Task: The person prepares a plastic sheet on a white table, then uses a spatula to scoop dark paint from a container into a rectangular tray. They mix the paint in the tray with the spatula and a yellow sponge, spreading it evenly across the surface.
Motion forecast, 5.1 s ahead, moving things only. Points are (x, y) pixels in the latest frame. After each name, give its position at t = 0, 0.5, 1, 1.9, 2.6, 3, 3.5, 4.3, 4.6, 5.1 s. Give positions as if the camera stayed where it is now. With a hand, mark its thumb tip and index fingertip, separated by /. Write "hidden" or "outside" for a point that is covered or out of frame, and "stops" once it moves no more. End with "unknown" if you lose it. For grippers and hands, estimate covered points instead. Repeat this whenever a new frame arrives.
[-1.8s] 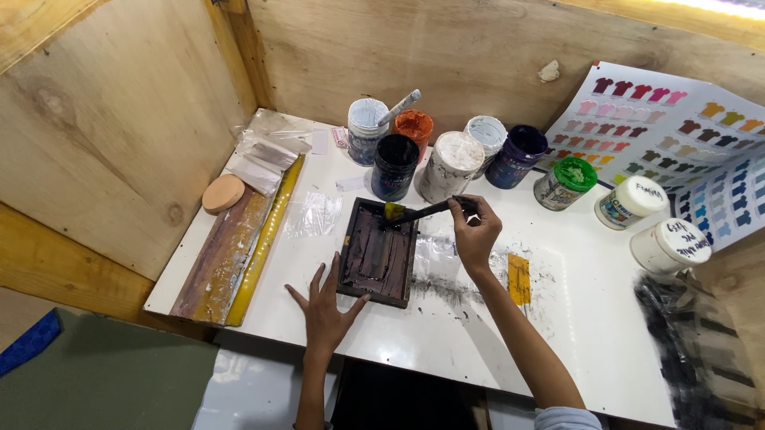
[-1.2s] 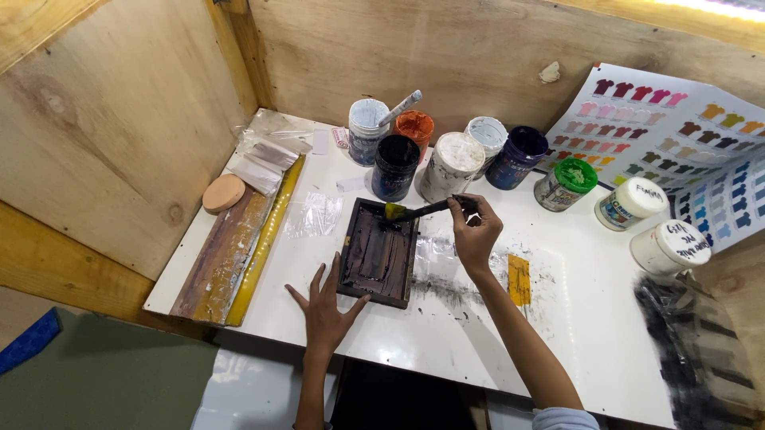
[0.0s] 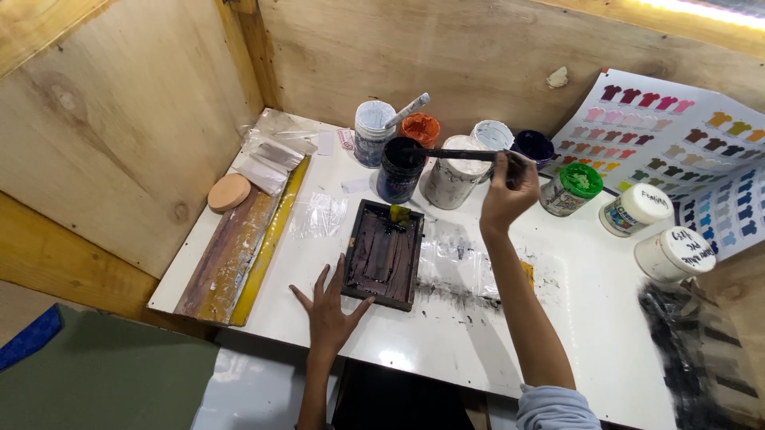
black ink-covered spatula: (461, 154) (427, 160) stops
small yellow sponge squeegee: (399, 215) (399, 215) (399, 215) (398, 215) (395, 213) (396, 211) (392, 215) (386, 227) (382, 239) (376, 262)
left hand: (374, 299)/(340, 257) (374, 299)/(340, 257) (375, 299)/(340, 256) (375, 298)/(341, 256) (374, 297)/(342, 257) (375, 297)/(341, 256) (374, 298)/(342, 256) (374, 297)/(335, 255) (386, 299)/(337, 253) (396, 305)/(343, 256)
right hand: (500, 153)/(507, 155) (429, 166)/(442, 142) (412, 206)/(407, 198) (399, 219)/(407, 206) (397, 215)/(398, 205) (397, 213)/(397, 207) (395, 220)/(396, 220) (394, 230)/(392, 225) (391, 245)/(389, 239) (387, 273)/(385, 266)

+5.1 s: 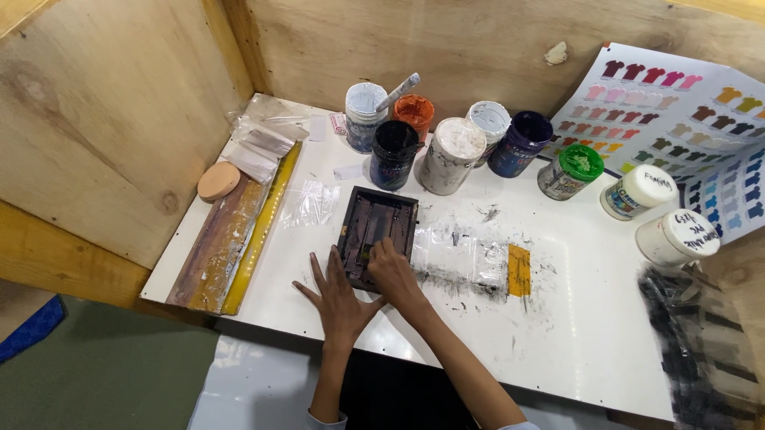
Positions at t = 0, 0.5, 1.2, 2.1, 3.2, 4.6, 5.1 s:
small yellow sponge squeegee: (369, 251) (378, 240) (392, 205) (364, 246) (393, 205) (374, 256) (383, 204)
right hand: (382, 261)/(380, 254) (392, 252)/(392, 247) (395, 214)/(395, 211) (379, 248)/(366, 242) (399, 210)/(399, 207) (386, 259)/(380, 253) (390, 208)/(391, 205)

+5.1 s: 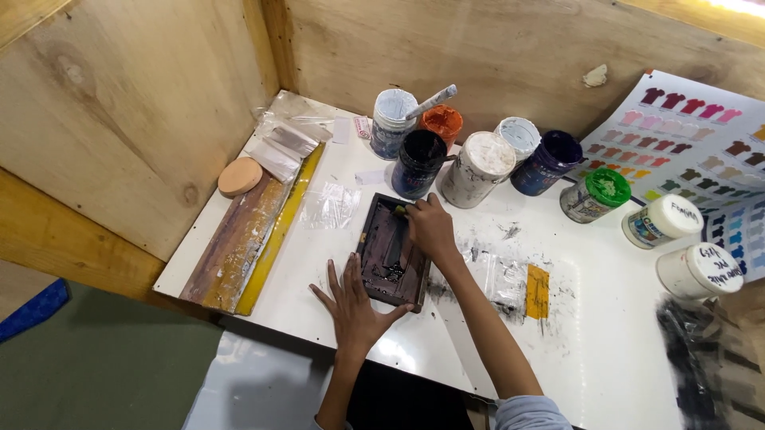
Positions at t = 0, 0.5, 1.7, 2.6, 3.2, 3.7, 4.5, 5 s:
small yellow sponge squeegee: (402, 211) (396, 238) (409, 205) stops
left hand: (412, 307)/(353, 256) (411, 306)/(353, 255) (413, 307)/(354, 257) (409, 308)/(350, 259) (401, 308)/(345, 265) (390, 305)/(361, 286) stops
right hand: (410, 216)/(411, 213) (407, 248)/(401, 233) (414, 208)/(413, 206) (525, 263)/(536, 243) (545, 285)/(556, 260) (539, 286)/(551, 261) (526, 285)/(541, 262) (524, 285)/(537, 260)

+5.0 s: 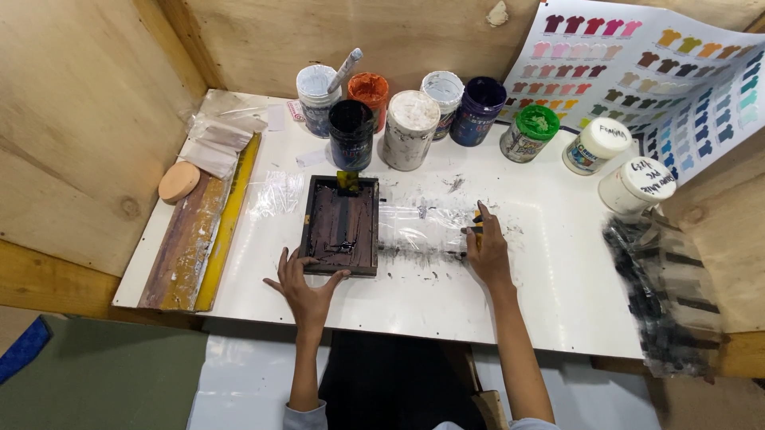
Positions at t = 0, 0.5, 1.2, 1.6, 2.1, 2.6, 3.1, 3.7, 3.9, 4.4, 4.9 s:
small yellow sponge squeegee: (348, 182) (348, 182) (338, 177) (282, 184) (320, 184) (395, 185) (389, 181) stops
dark rectangular screen tray: (341, 226) (340, 226) (334, 221) (285, 232) (318, 238) (388, 228) stops
left hand: (346, 272)/(316, 265) (342, 271)/(315, 266) (339, 269)/(308, 266) (292, 281)/(260, 279) (324, 297)/(288, 286) (394, 276)/(364, 268) (397, 271)/(366, 262) (392, 271)/(363, 263) (392, 271)/(362, 263) (392, 269)/(361, 262) (401, 270)/(353, 242)
right hand: (471, 230)/(478, 204) (470, 230)/(478, 205) (469, 229)/(478, 204) (471, 231)/(478, 206) (476, 228)/(484, 205) (477, 227)/(485, 205) (475, 228)/(481, 207) (475, 229)/(480, 209) (476, 229)/(480, 208) (476, 232)/(479, 208) (435, 214)/(429, 200)

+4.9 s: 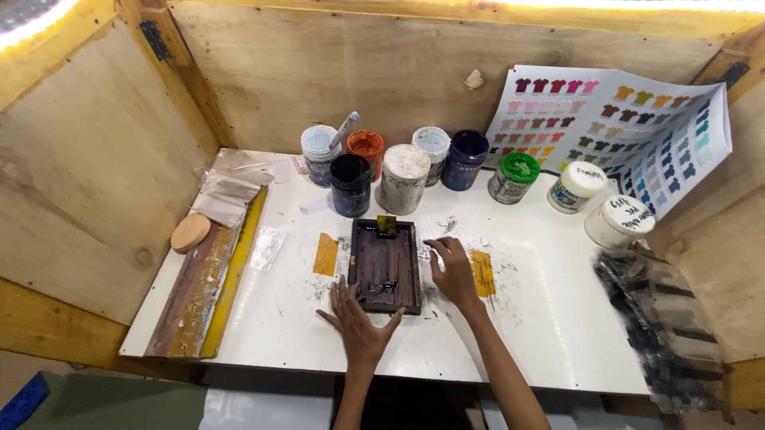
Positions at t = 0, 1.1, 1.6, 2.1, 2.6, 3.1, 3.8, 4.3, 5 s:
small yellow sponge squeegee: (386, 225) (384, 224) (382, 228) (382, 227) (379, 225) (375, 227) (378, 229) (376, 235) (376, 243)
right hand: (432, 254)/(426, 241) (397, 228)/(387, 208) (389, 231)/(391, 225) (391, 229)/(388, 223) (385, 227)/(383, 221) (378, 235)/(375, 226) (384, 232)/(382, 229) (390, 235)/(383, 233) (389, 244)/(385, 240)

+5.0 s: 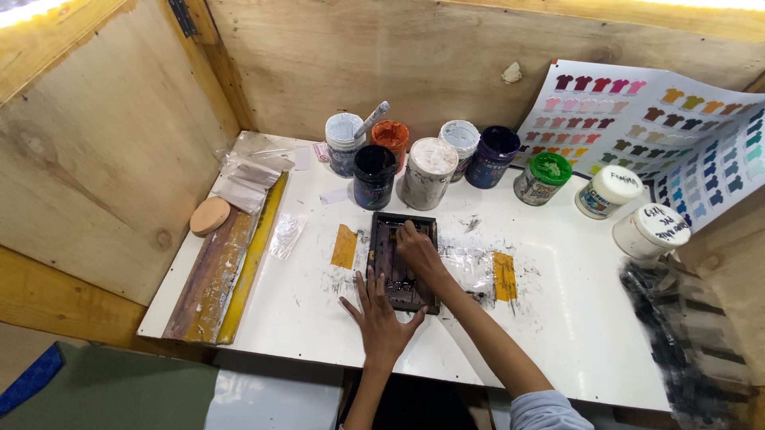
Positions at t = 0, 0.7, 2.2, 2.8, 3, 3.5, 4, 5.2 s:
small yellow sponge squeegee: (396, 238) (395, 251) (413, 221) (411, 231) (408, 236) (405, 251) (403, 266) (400, 283)
right hand: (408, 240)/(404, 235) (406, 254)/(403, 248) (418, 227)/(418, 222) (423, 239)/(418, 231) (421, 242)/(416, 235) (417, 258)/(411, 247) (415, 273)/(409, 263) (414, 288)/(406, 278)

